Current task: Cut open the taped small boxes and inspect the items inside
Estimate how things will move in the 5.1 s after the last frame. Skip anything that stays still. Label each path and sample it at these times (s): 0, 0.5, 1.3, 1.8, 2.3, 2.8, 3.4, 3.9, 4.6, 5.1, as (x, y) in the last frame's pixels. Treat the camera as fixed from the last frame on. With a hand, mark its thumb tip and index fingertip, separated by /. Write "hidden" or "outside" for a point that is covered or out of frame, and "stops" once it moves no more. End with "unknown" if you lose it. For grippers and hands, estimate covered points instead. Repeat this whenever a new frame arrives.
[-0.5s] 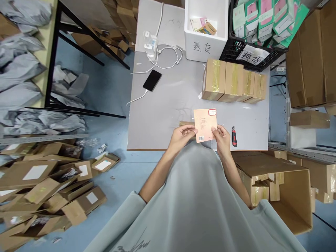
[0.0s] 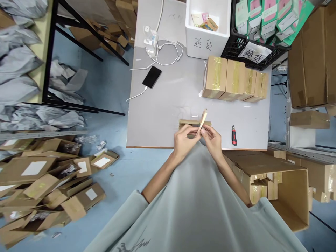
flat pink product box: (203, 121) (203, 124) (198, 120) (208, 122) (211, 128) (202, 119) (207, 124) (202, 122) (208, 125) (208, 125)
left hand: (200, 131)/(200, 131) (190, 130)/(189, 128) (196, 130)/(193, 131) (205, 140)/(206, 134) (203, 134)/(200, 132) (197, 129)/(196, 127) (199, 129)/(196, 121) (197, 130)/(194, 129) (204, 135)/(205, 134) (202, 132)/(199, 131)
right hand: (201, 129)/(201, 126) (211, 126)/(206, 126) (207, 130)/(204, 125) (203, 129)/(205, 132) (212, 129)/(209, 129) (204, 131)/(204, 125) (211, 127)/(207, 130) (213, 127)/(213, 121) (212, 129)/(210, 133) (214, 128)/(213, 124)

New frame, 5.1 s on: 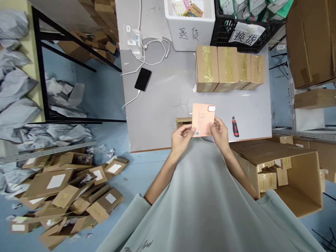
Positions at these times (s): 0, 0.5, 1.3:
left hand: (197, 128)/(195, 126) (201, 131)/(201, 128) (189, 123)/(188, 124)
right hand: (210, 122)/(209, 118) (200, 122)/(198, 122) (203, 123)/(203, 124)

